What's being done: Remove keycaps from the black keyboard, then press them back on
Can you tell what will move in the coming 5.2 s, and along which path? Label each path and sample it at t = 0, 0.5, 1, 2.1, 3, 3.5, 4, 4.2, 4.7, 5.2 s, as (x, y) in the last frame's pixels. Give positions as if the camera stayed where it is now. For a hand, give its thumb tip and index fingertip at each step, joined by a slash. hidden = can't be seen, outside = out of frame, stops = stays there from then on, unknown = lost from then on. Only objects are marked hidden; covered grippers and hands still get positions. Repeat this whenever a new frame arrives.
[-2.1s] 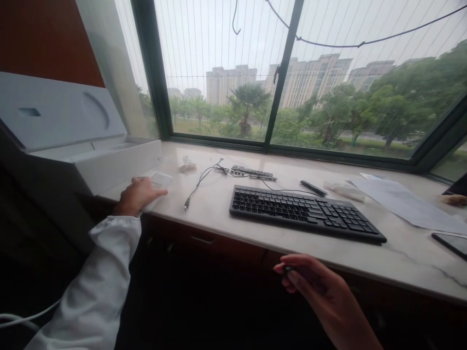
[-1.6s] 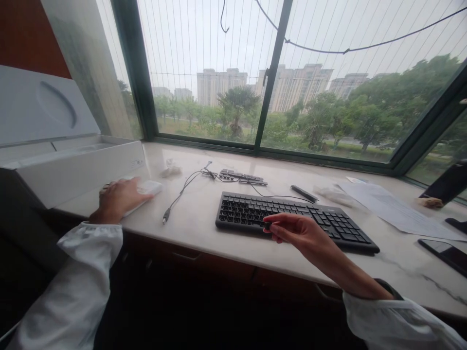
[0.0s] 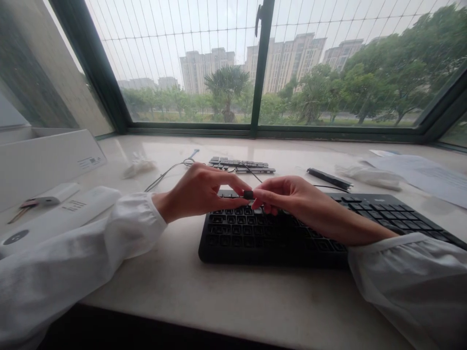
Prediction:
black keycap: (248, 194) (247, 202) (247, 202) (249, 208) (248, 210) hidden hidden hidden hidden hidden
left hand: (247, 203)/(249, 195) (247, 208)/(251, 199) (248, 209)/(248, 200) (250, 214)/(248, 208) (249, 213)/(243, 212) (247, 217)/(230, 223) (243, 198)/(221, 210) (235, 181)/(215, 196) (235, 184)/(221, 196) (234, 185)/(217, 198)
right hand: (249, 192)/(251, 206) (258, 191)/(258, 197) (267, 180)/(270, 186) (255, 209)/(253, 209) (255, 211)/(252, 212) (264, 217)/(270, 230) unknown

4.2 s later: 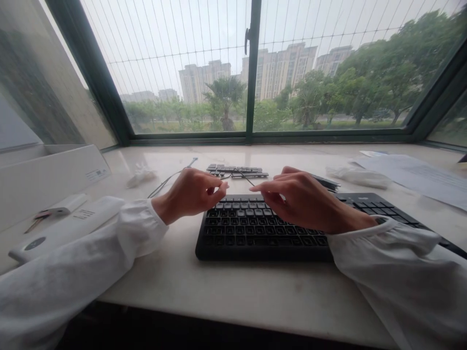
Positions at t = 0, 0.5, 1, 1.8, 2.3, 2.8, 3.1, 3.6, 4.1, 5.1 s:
black keycap puller with wire loop: (325, 183) (325, 183) (319, 180) (313, 178) (313, 164) (303, 147) (290, 156) (287, 156) (278, 165) (329, 130)
left hand: (228, 187)/(211, 201) (228, 189)/(217, 201) (228, 190)/(213, 202) (226, 191)/(210, 203) (225, 192)/(211, 203) (226, 193)/(220, 204) (227, 194)/(219, 205) (226, 193)/(219, 202) (223, 188)/(215, 198) (225, 188)/(223, 190)
right hand: (265, 192)/(251, 193) (265, 195)/(252, 197) (279, 181)/(267, 181) (323, 181)/(323, 176) (322, 170)/(323, 171) (294, 161)/(302, 158) (277, 168)/(284, 170) (272, 170)/(277, 169) (267, 171)/(267, 176) (309, 133)/(311, 140)

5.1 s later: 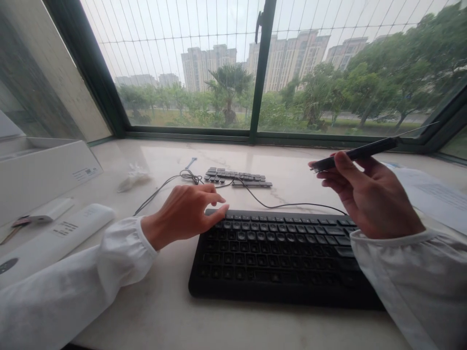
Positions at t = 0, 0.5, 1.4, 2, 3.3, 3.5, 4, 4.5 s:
black keycap puller with wire loop: (355, 154) (305, 178) (262, 209) (259, 213) (250, 223) (252, 232) (262, 208) (253, 218)
left hand: (226, 205)/(223, 204) (234, 251)/(242, 206) (225, 211)/(232, 215) (219, 209)/(231, 211) (223, 212)/(231, 215) stops
right hand: (329, 154)/(328, 159) (282, 190)/(283, 180) (250, 229)/(248, 221) (248, 229)/(245, 223) (245, 239)/(242, 231) (244, 244)/(239, 236) (249, 226)/(247, 219) (245, 236)/(243, 227)

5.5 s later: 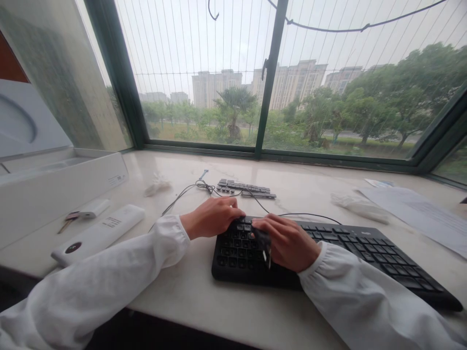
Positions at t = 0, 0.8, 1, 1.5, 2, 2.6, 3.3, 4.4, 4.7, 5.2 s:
black keycap puller with wire loop: (263, 240) (260, 227) (262, 224) (262, 226) (265, 230) (264, 229) (264, 225) (266, 219) (257, 216) (249, 216)
right hand: (260, 235)/(253, 230) (254, 240)/(253, 232) (255, 238)/(253, 231) (255, 239)/(251, 232) (260, 234)/(253, 229) (256, 240)/(253, 234) (255, 240)/(253, 234) (253, 230)/(258, 226) (246, 229)/(258, 229) (242, 229)/(244, 226)

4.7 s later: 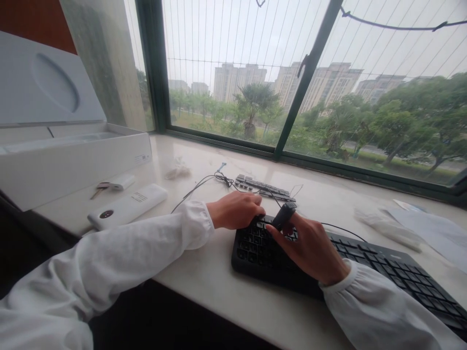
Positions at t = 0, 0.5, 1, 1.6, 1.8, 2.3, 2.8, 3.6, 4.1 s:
black keycap puller with wire loop: (282, 217) (274, 214) (270, 213) (270, 216) (275, 213) (274, 219) (276, 218) (297, 210) (287, 213)
right hand: (269, 227)/(281, 229) (265, 227)/(267, 224) (265, 227)/(265, 224) (269, 228)/(265, 226) (269, 224)/(270, 225) (269, 229)/(269, 229) (274, 226)/(279, 230) (284, 217)/(284, 220) (278, 223)/(280, 222)

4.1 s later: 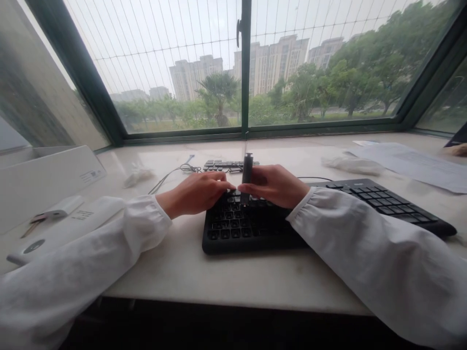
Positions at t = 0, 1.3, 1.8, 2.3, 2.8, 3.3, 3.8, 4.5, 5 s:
black keycap puller with wire loop: (247, 177) (247, 174) (247, 168) (242, 176) (242, 176) (236, 175) (244, 175) (243, 181) (249, 186)
right hand: (237, 190)/(245, 189) (236, 182)/(241, 183) (236, 177)/(243, 180) (234, 190)/(240, 187) (233, 185)/(237, 184) (231, 189)/(231, 184) (235, 181)/(237, 184) (236, 204)/(239, 193) (239, 209)/(240, 193)

